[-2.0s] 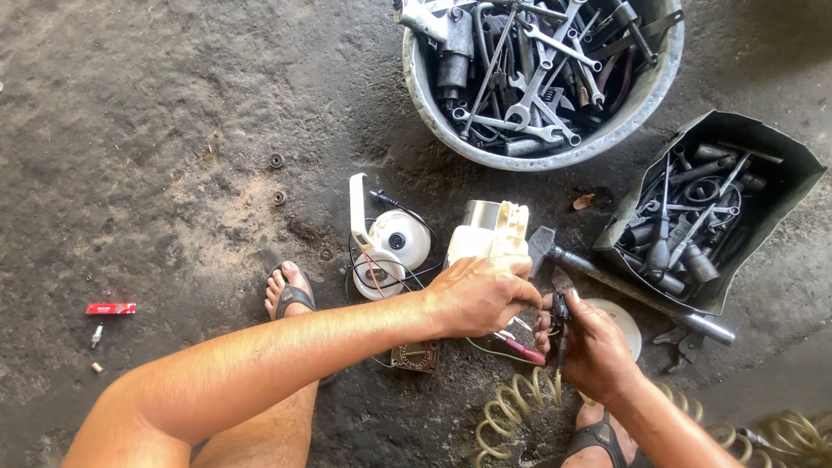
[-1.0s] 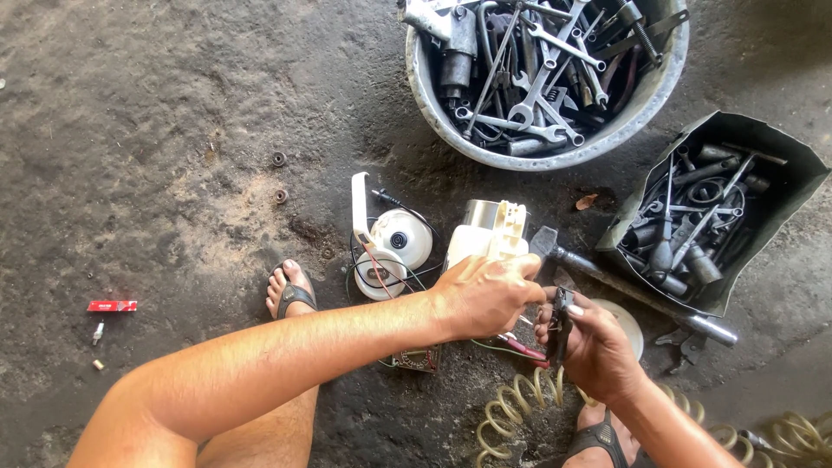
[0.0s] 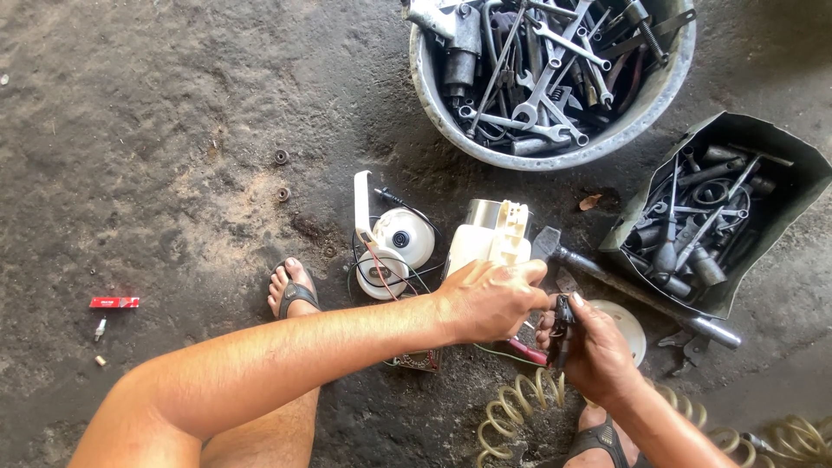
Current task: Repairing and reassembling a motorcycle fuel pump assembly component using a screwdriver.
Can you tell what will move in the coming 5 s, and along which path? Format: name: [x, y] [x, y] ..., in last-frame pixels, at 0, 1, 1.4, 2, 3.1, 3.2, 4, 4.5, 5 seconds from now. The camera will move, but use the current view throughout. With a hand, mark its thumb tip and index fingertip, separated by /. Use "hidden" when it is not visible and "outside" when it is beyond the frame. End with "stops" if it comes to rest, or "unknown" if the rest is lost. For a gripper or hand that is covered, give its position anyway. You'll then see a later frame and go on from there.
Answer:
black plastic connector with wires: [562, 325] [561, 323] [559, 321] [561, 319] [556, 302] [556, 302] [548, 306] [528, 293] [528, 296]
left hand: [520, 305]/[543, 304] [519, 304]/[530, 303] [523, 303]/[529, 302] [530, 307]/[532, 306] [533, 294]/[537, 292] [533, 295]/[537, 290] [545, 281]/[533, 289] [524, 277]/[514, 284] [524, 277]/[513, 286]
right hand: [575, 296]/[552, 302] [577, 293]/[552, 302] [575, 290]/[548, 299] [575, 290]/[552, 301] [571, 295]/[542, 294] [573, 297]/[542, 296] [561, 292]/[530, 290] [549, 317]/[534, 310] [549, 319]/[532, 314]

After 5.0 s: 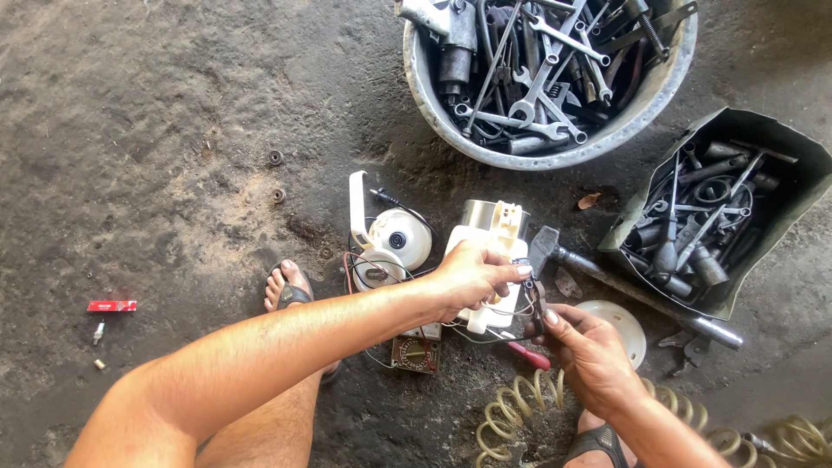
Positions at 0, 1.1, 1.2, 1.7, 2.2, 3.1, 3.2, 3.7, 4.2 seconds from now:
black plastic connector with wires: [532, 291] [542, 305] [543, 308] [539, 315] [540, 317] [548, 312] stops
left hand: [527, 273]/[516, 282] [538, 288]/[524, 292] [538, 291]/[524, 295] [518, 309]/[523, 301] [526, 312]/[528, 310] [530, 309]/[536, 302] [527, 307]/[537, 302] [527, 307]/[536, 301] [523, 306]/[528, 303]
right hand: [553, 315]/[536, 310] [552, 305]/[538, 297] [554, 303]/[540, 293] [554, 307]/[532, 308] [553, 312]/[533, 307] [563, 307]/[543, 302] [562, 309]/[543, 303] [567, 307]/[546, 301] [569, 306]/[549, 301]

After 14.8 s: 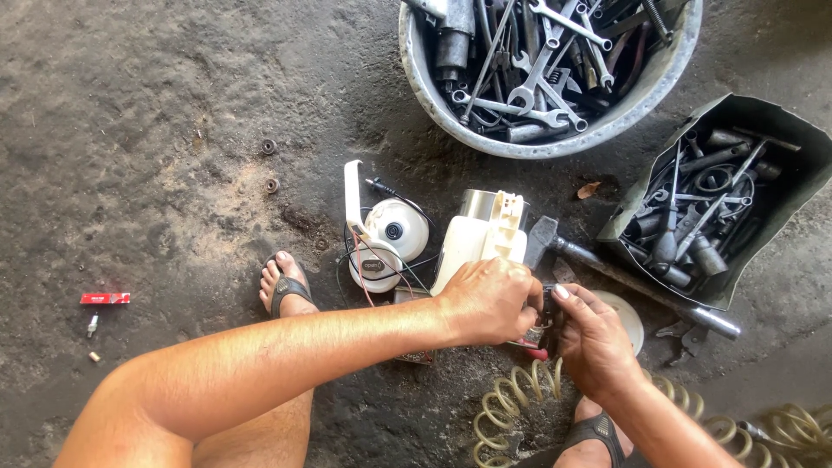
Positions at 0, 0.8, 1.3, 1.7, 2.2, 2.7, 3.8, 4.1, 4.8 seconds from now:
right hand: [563, 290]/[554, 287] [562, 298]/[550, 289] [552, 304]/[543, 288] [555, 303]/[550, 289] [566, 290]/[557, 290] [560, 304]/[551, 286] [565, 291]/[557, 287] stops

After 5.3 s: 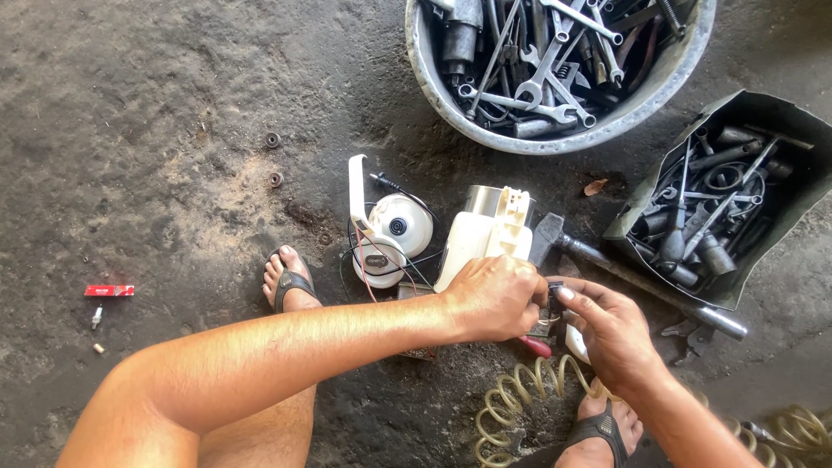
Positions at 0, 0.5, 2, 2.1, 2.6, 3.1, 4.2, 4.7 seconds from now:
black plastic connector with wires: [555, 304] [555, 305] [569, 312] [567, 313] [548, 301] [543, 308] [538, 310] [530, 305]
left hand: [531, 306]/[535, 301] [528, 307]/[532, 303] [518, 329]/[521, 316] [515, 329]/[516, 321] [506, 317]/[511, 316] [509, 305]/[512, 303] [509, 312]/[520, 309] [502, 302]/[511, 301]
right hand: [566, 292]/[551, 285] [562, 312]/[554, 293] [570, 310]/[573, 296] [573, 304]/[562, 293] [557, 293]/[532, 271] [554, 306]/[535, 281] [551, 308]/[529, 284] [540, 289]/[516, 279]

